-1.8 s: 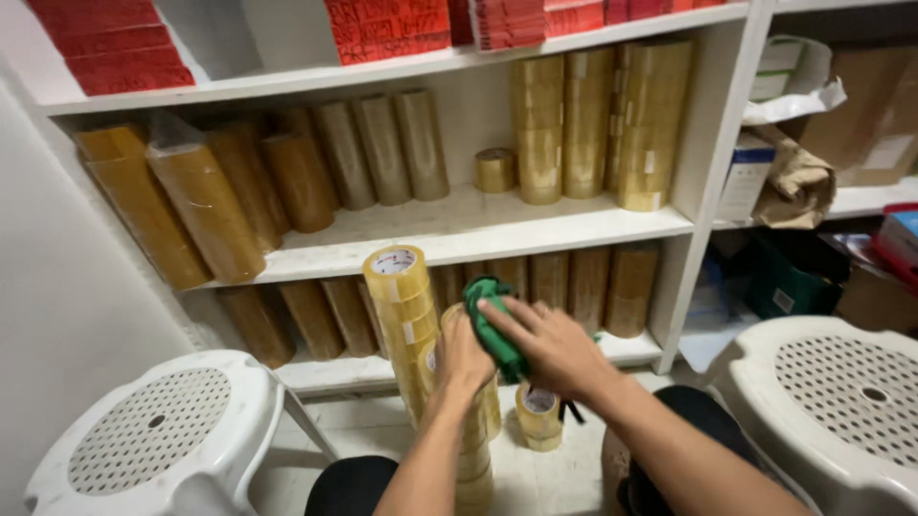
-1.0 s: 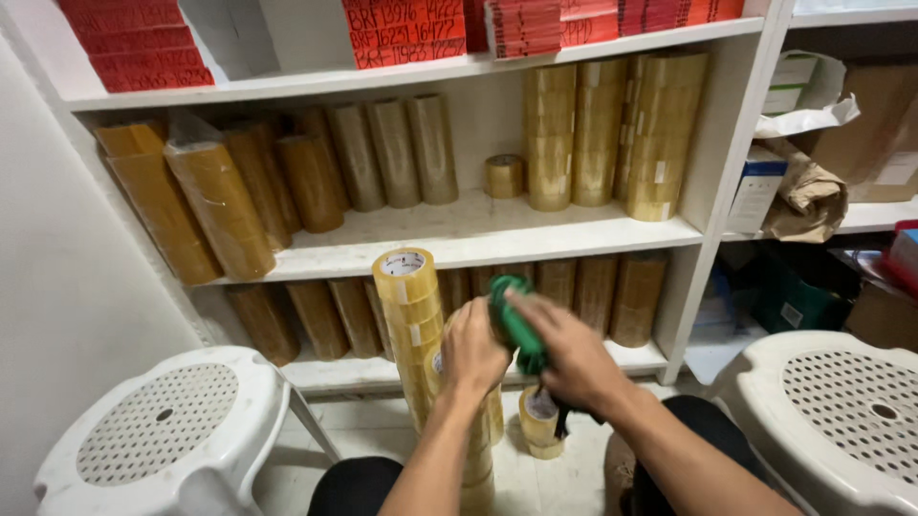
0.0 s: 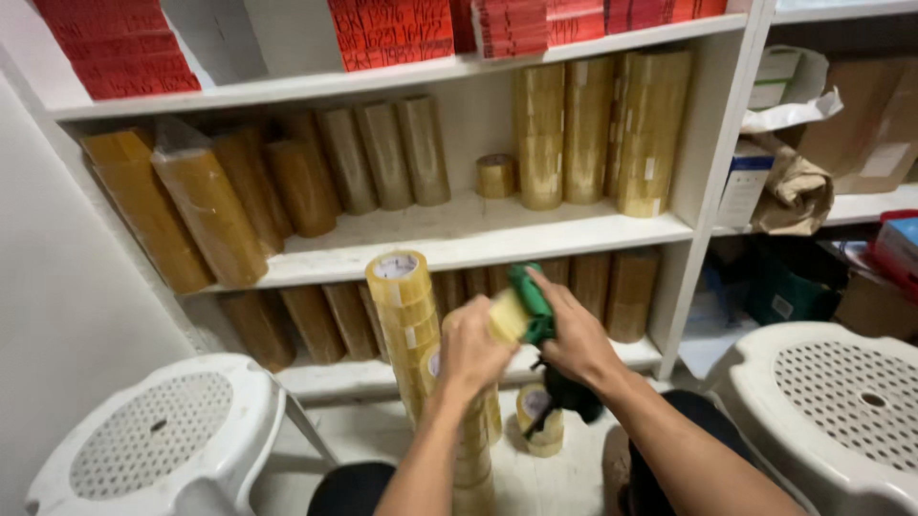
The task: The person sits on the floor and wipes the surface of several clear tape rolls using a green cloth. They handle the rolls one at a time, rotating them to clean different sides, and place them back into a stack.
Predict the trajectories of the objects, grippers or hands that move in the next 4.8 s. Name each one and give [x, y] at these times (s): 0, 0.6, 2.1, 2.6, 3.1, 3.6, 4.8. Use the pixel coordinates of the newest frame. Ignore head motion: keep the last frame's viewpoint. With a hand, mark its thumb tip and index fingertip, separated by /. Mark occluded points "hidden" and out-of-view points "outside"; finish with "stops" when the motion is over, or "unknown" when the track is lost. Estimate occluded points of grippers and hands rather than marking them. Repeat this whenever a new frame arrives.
green cloth: [538, 321] [523, 320] [539, 321] [568, 371] [537, 323] [522, 323] [509, 332]
clear tape roll: [506, 317] [493, 320] [507, 319] [521, 299] [508, 323] [496, 320] hidden
left hand: [509, 339]/[498, 322] [505, 338]/[492, 321] [512, 344]/[500, 319] [528, 339]/[505, 308] [507, 347]/[498, 324] [498, 337]/[487, 320] [487, 336]/[486, 319]
right hand: [545, 341]/[527, 267] [544, 351]/[510, 280] [527, 345]/[526, 263] [541, 315]/[558, 270] [540, 345]/[524, 275] [535, 348]/[508, 283] [531, 359]/[489, 297]

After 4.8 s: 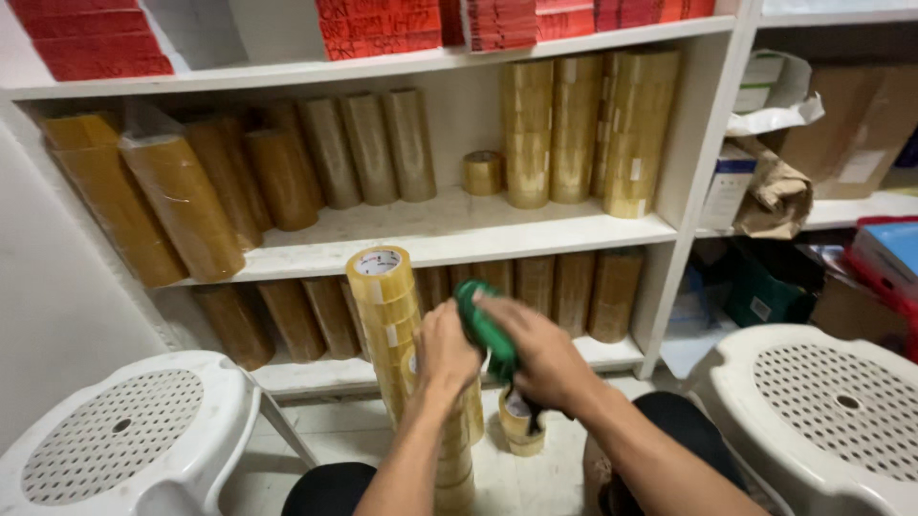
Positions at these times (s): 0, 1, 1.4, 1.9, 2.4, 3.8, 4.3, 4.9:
green cloth: [489, 333] [558, 364] [566, 375] [521, 308] [502, 315] [522, 310] [514, 316] [513, 325]
clear tape roll: hidden [495, 308] [509, 303] [496, 319] [476, 319] [495, 314] [483, 318] [485, 322]
left hand: [467, 335]/[467, 319] [505, 337]/[484, 309] [521, 351]/[494, 315] [507, 351]/[493, 325] [487, 342]/[475, 323] [498, 345]/[485, 319] [490, 342]/[479, 317] [485, 344]/[476, 324]
right hand: [511, 360]/[469, 296] [522, 335]/[522, 261] [531, 313]/[538, 265] [537, 337]/[513, 269] [526, 348]/[489, 279] [526, 338]/[514, 261] [520, 341]/[496, 273] [510, 343]/[496, 270]

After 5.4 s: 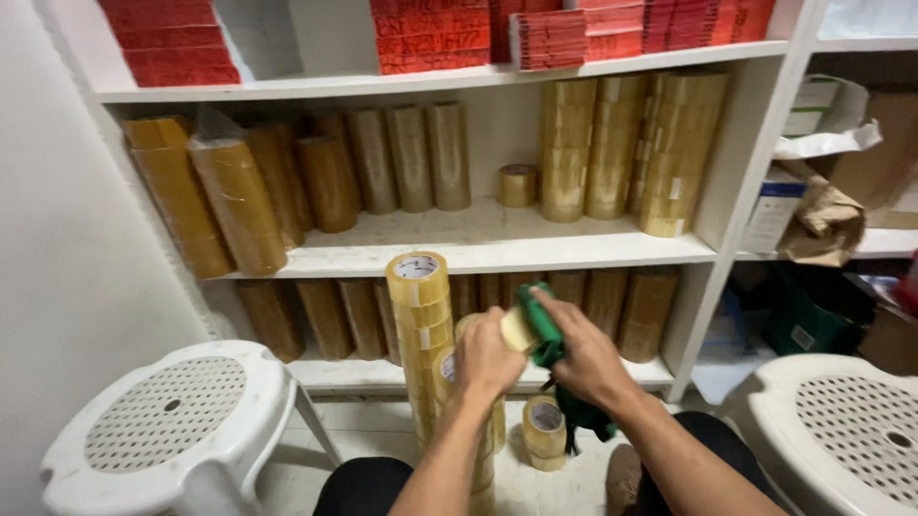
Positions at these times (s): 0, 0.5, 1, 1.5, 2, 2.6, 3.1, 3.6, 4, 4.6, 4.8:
green cloth: [545, 335] [532, 347] [547, 334] [535, 348] [607, 414] [533, 331] [555, 320] [519, 342] [530, 340] [546, 329] [555, 326]
clear tape roll: [515, 330] [518, 334] [522, 337] [535, 324] [551, 308] [512, 335] [531, 326] [527, 328] [524, 330] [519, 333] [529, 329]
left hand: [516, 348]/[510, 330] [517, 354]/[512, 337] [520, 359]/[516, 337] [511, 354]/[508, 334] [570, 349]/[546, 312] [521, 356]/[511, 331] [533, 357]/[519, 331] [512, 345]/[498, 324] [515, 357]/[513, 333] [527, 352]/[515, 330] [531, 356]/[518, 330]
right hand: [546, 361]/[533, 289] [539, 369]/[517, 305] [561, 365]/[538, 291] [555, 376]/[517, 304] [544, 344]/[542, 345] [559, 360]/[523, 296] [566, 355]/[559, 282] [534, 379]/[513, 311] [545, 379]/[526, 308] [562, 359]/[541, 293] [566, 352]/[552, 285]

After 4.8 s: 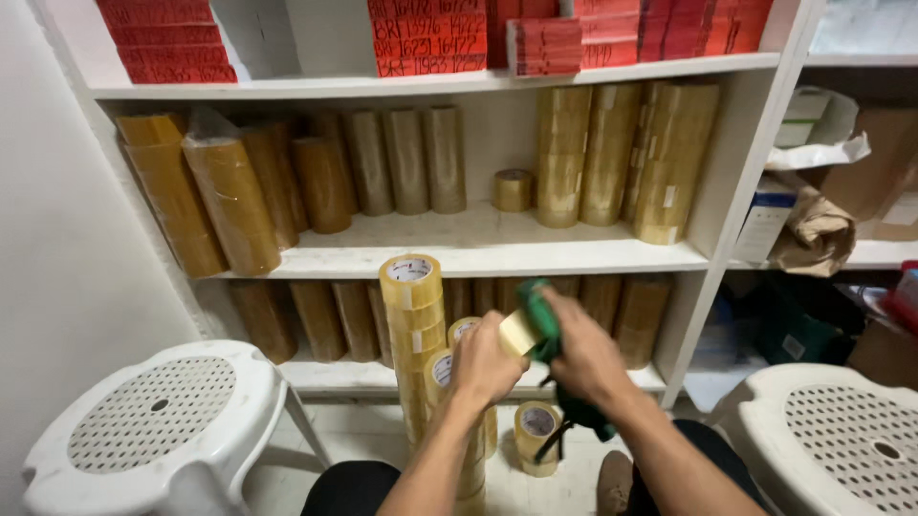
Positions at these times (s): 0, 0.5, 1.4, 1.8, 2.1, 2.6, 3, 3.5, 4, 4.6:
green cloth: [544, 330] [543, 328] [538, 335] [534, 343] [523, 346] [549, 339] [550, 340] [597, 408] [532, 329] [544, 318]
left hand: [520, 360]/[507, 334] [520, 358]/[509, 336] [518, 359]/[509, 338] [512, 356]/[501, 337] [506, 356]/[495, 339] [526, 359]/[511, 338] [521, 365]/[508, 337] [545, 350]/[520, 314] [517, 367]/[506, 338] [519, 360]/[509, 328]
right hand: [555, 356]/[541, 289] [555, 356]/[538, 288] [546, 361]/[530, 295] [541, 366]/[526, 296] [530, 377]/[509, 304] [557, 358]/[540, 290] [543, 356]/[535, 292] [532, 349]/[538, 332] [550, 364]/[531, 288] [553, 356]/[545, 279]

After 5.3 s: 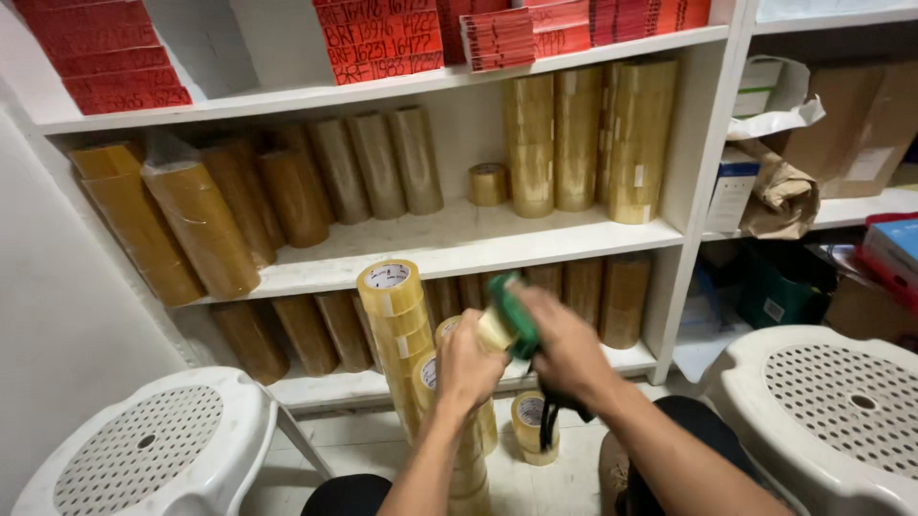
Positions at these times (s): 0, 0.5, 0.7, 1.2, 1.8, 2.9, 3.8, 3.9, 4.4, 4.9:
green cloth: [515, 320] [533, 318] [504, 340] [527, 323] [504, 334] [517, 323] [508, 331] [528, 322] [521, 326] [510, 337]
left hand: [504, 358]/[494, 332] [510, 358]/[498, 330] [488, 352]/[482, 330] [502, 355]/[490, 329] [489, 357]/[481, 335] [496, 348]/[486, 328] [493, 345]/[485, 331] [516, 350]/[493, 330] [497, 348]/[486, 330] [486, 349]/[479, 327]
right hand: [535, 351]/[512, 288] [548, 347]/[526, 277] [527, 373]/[493, 315] [543, 350]/[521, 275] [533, 368]/[494, 301] [532, 352]/[505, 282] [511, 352]/[497, 291] [540, 345]/[525, 274] [534, 351]/[510, 281] [520, 361]/[489, 291]

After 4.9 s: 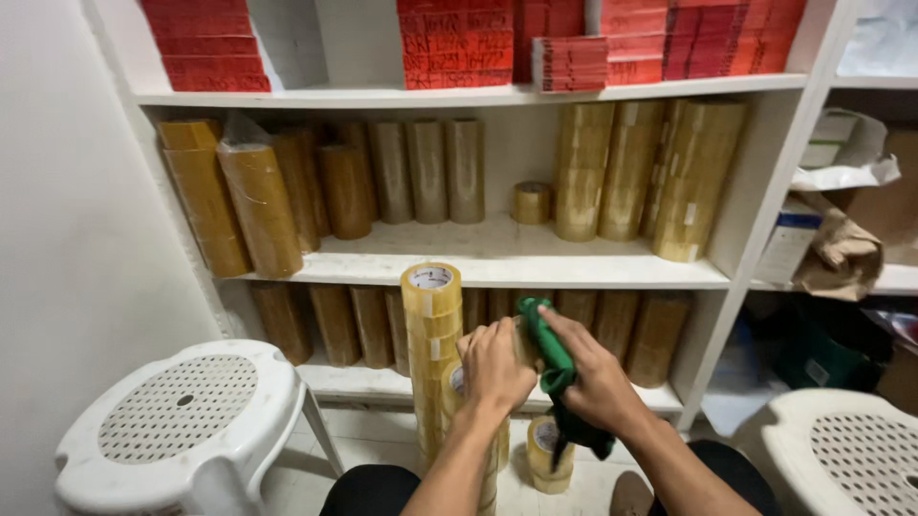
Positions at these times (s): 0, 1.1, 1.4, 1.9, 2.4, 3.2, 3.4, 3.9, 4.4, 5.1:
green cloth: [549, 355] [547, 348] [540, 348] [560, 342] [571, 347] [590, 393] [595, 414] [582, 409] [550, 374] [542, 377]
clear tape roll: [524, 343] [524, 348] [528, 347] [535, 344] [547, 346] [534, 332] [533, 330] [557, 320] [499, 326] [494, 326]
left hand: [524, 363]/[518, 340] [542, 369]/[526, 352] [532, 369]/[521, 344] [543, 373]/[531, 342] [551, 379]/[535, 351] [546, 368]/[529, 334] [540, 350]/[525, 308] [576, 360]/[565, 334] [481, 297]/[484, 306] [476, 314]/[497, 325]
right hand: [557, 380]/[535, 306] [551, 368]/[541, 305] [571, 386]/[532, 316] [576, 368]/[550, 300] [587, 375]/[565, 300] [555, 361]/[561, 291] [550, 329]/[551, 332] [576, 334]/[598, 324] [517, 367]/[533, 306] [530, 377]/[517, 336]

